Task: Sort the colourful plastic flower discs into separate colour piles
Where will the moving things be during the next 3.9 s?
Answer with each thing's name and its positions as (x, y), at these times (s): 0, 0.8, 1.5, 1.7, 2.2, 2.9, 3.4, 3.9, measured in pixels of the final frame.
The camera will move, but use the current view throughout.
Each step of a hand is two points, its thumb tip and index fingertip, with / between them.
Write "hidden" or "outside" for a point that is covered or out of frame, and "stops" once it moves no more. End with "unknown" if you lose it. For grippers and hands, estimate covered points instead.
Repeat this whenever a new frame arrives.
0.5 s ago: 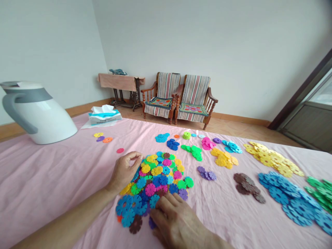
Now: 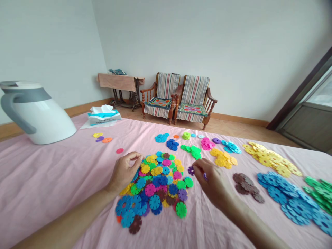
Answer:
dark blue flower disc: (157, 208) (157, 208) (162, 225) stops
left hand: (144, 157)/(145, 159) (156, 196)/(165, 173) (159, 208)/(172, 182) (157, 183)/(165, 170) (147, 163)/(152, 162) (144, 164)/(151, 163) (155, 174)/(166, 170) (162, 159)/(165, 161)
right hand: (195, 170)/(196, 179) (194, 174)/(192, 176) (184, 192)/(179, 192) (190, 184)/(184, 185) (187, 184)/(176, 177) (184, 180)/(176, 180) (184, 179)/(177, 178) (185, 180)/(178, 178)

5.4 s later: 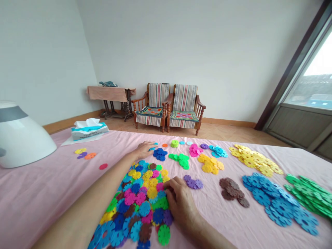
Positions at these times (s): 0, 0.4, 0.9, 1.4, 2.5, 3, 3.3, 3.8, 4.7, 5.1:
brown flower disc: (153, 166) (153, 166) (153, 166) (153, 166) (158, 183) (159, 184) (160, 183) (161, 185) (225, 181) hidden
left hand: (153, 152)/(159, 147) (156, 149)/(161, 146) (152, 147)/(157, 143) (140, 161)/(145, 162) (153, 176)/(157, 178) (135, 161)/(139, 161) stops
right hand: (170, 191)/(164, 192) (170, 191)/(163, 192) (169, 191)/(163, 192) (170, 192)/(163, 192) (171, 192)/(163, 190) (160, 184)/(161, 179) (159, 183)/(160, 183) (159, 187)/(159, 182) (225, 176)/(226, 178) (219, 187)/(220, 182)

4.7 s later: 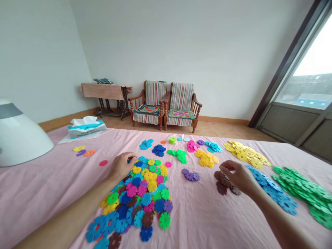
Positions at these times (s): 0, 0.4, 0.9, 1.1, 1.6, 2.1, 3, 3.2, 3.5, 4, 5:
brown flower disc: (147, 219) (147, 219) (147, 219) (147, 219) (148, 221) (174, 199) hidden hidden hidden hidden hidden
brown flower disc: hidden hidden hidden hidden hidden hidden hidden hidden (164, 192) (165, 192) (216, 186)
right hand: (220, 168)/(221, 170) (214, 179)/(215, 174) (216, 185)/(215, 179) (197, 185)/(194, 179) (151, 233)/(145, 223) (177, 195)/(175, 199) (175, 193)/(164, 193) (172, 201)/(162, 206) (175, 193)/(170, 193) (167, 192)/(164, 190) (210, 172)/(210, 177)

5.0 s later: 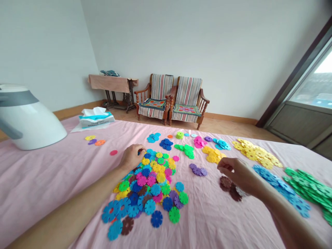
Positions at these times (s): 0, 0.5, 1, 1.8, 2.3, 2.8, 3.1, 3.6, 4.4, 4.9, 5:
brown flower disc: (147, 201) (148, 202) (148, 203) (170, 187) (224, 182) hidden hidden hidden hidden hidden hidden
brown flower disc: (142, 190) (142, 190) (142, 190) (142, 190) (142, 190) (142, 190) (142, 190) (141, 192) (217, 178) hidden hidden
right hand: (220, 168)/(219, 173) (154, 217)/(144, 204) (158, 202)/(151, 202) (175, 186)/(172, 188) (230, 184)/(231, 189) (200, 177)/(197, 182) (159, 193)/(154, 197) (139, 197)/(142, 196) (218, 175)/(217, 182) (225, 174)/(226, 180) (207, 173)/(206, 179)

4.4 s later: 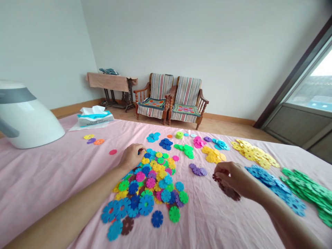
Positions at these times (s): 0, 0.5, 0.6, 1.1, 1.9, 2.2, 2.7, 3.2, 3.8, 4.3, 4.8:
brown flower disc: hidden hidden hidden hidden hidden hidden hidden (159, 180) (223, 180) hidden hidden
right hand: (218, 175)/(217, 182) (224, 174)/(225, 180) (207, 173)/(205, 179) (134, 210)/(134, 178) (153, 187)/(152, 188) (154, 190)/(153, 186) (157, 190)/(155, 185) (161, 177)/(158, 181) (223, 178)/(224, 183) (205, 169)/(201, 171) (167, 188)/(157, 186)

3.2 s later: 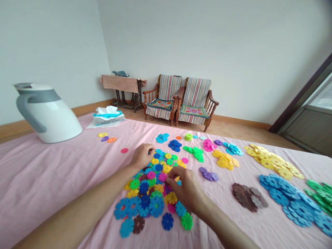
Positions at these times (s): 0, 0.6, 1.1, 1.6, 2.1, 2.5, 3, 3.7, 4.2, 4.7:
brown flower disc: (169, 181) (238, 187) hidden hidden hidden hidden hidden hidden hidden hidden
right hand: (171, 179)/(169, 182) (238, 185)/(239, 190) (218, 173)/(213, 175) (177, 190)/(167, 187) (174, 183)/(167, 187) (171, 183)/(169, 182) (171, 186)/(170, 182) (170, 192)/(169, 183) (172, 192)/(168, 185) (172, 184)/(173, 184)

